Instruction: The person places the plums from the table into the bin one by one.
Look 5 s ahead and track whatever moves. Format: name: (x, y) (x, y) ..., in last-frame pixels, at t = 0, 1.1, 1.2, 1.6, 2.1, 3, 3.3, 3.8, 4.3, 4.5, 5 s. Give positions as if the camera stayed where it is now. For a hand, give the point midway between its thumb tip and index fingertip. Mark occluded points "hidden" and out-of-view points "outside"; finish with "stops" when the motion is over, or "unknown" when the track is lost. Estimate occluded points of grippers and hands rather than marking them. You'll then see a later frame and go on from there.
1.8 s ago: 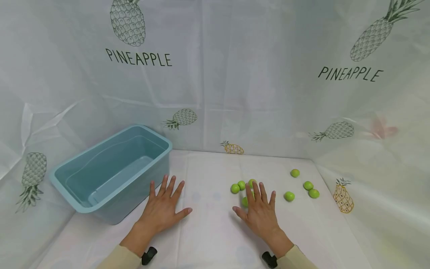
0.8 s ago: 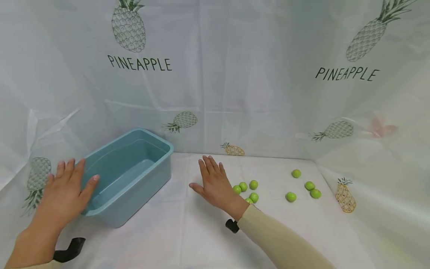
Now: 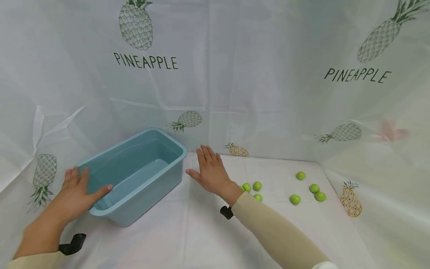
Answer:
teal plastic bin: (130, 176) (187, 191) (192, 190) (198, 189) (199, 191) (199, 191) (200, 191) (199, 190) (195, 191) stops
left hand: (91, 178) (157, 179) (162, 178) (162, 170) (159, 176) (154, 177) (155, 177) (154, 177) (149, 177) stops
right hand: (193, 161) (240, 173) (242, 175) (247, 176) (247, 176) (247, 175) (260, 172) (283, 184) (278, 188) (276, 191) (269, 188)

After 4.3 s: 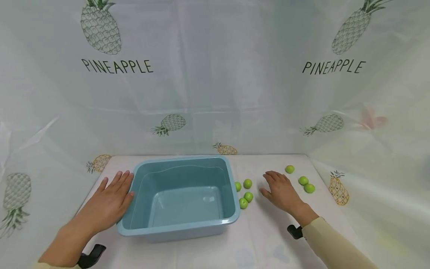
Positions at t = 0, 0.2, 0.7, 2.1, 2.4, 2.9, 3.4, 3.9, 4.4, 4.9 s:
green plum: (247, 184) (247, 184) (247, 184) (251, 176) (251, 175) (244, 163) (182, 163) (137, 191) (139, 201) (136, 201)
right hand: (266, 185) (264, 188) (257, 185) (256, 180) (257, 177) (252, 164) (197, 163) (158, 191) (162, 201) (164, 201)

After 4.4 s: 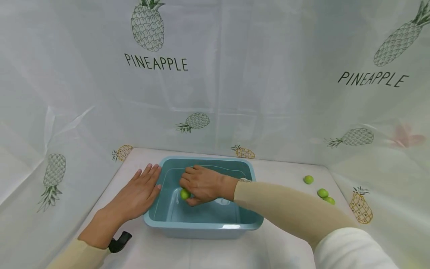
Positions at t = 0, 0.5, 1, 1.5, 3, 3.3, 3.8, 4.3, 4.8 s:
green plum: (185, 194) (187, 193) (195, 192) stops
green plum: (266, 202) (266, 202) (266, 202) (266, 202) (266, 202) (266, 202) (265, 202) (278, 192) (283, 187)
right hand: (185, 196) (187, 196) (189, 197) (195, 175) (274, 200) (270, 204) (268, 206) (284, 195) (290, 191)

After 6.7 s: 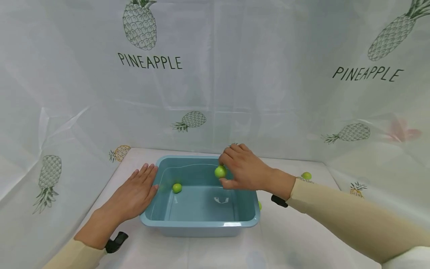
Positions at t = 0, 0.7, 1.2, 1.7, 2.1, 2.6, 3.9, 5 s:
green plum: (220, 172) (186, 183) (185, 190) (185, 191) (186, 213) stops
green plum: (260, 205) (260, 205) (260, 205) (260, 205) (260, 205) (260, 205) (260, 205) (270, 193)
right hand: (224, 174) (189, 186) (187, 194) (187, 195) (187, 193) (202, 167) (260, 206) (275, 196)

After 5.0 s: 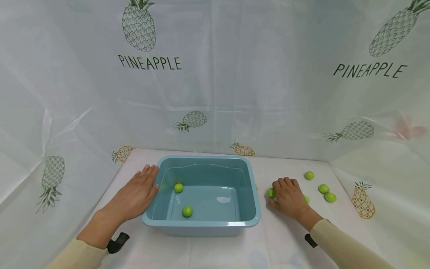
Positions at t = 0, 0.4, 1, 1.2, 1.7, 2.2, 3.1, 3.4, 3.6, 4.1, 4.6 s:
green plum: (272, 193) (273, 189) (271, 183) (272, 177) (260, 162) (230, 153) (189, 178) (191, 185) (191, 185) (196, 198) (196, 198)
right hand: (276, 196) (279, 192) (277, 186) (277, 180) (267, 164) (233, 155) (191, 182) (192, 188) (193, 189) (191, 189) (193, 185)

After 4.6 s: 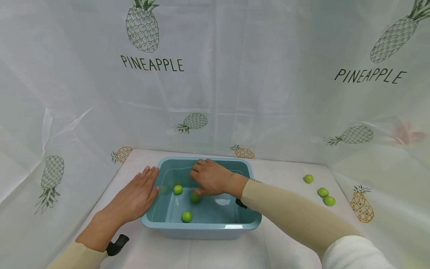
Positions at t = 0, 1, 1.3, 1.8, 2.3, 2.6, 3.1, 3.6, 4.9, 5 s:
green plum: hidden hidden hidden (258, 193) (260, 191) (261, 190) (270, 187) (275, 180) (212, 162) (200, 170)
right hand: (194, 186) (264, 159) (260, 180) (257, 194) (258, 194) (265, 194) (275, 190) (281, 183) (217, 164) (205, 172)

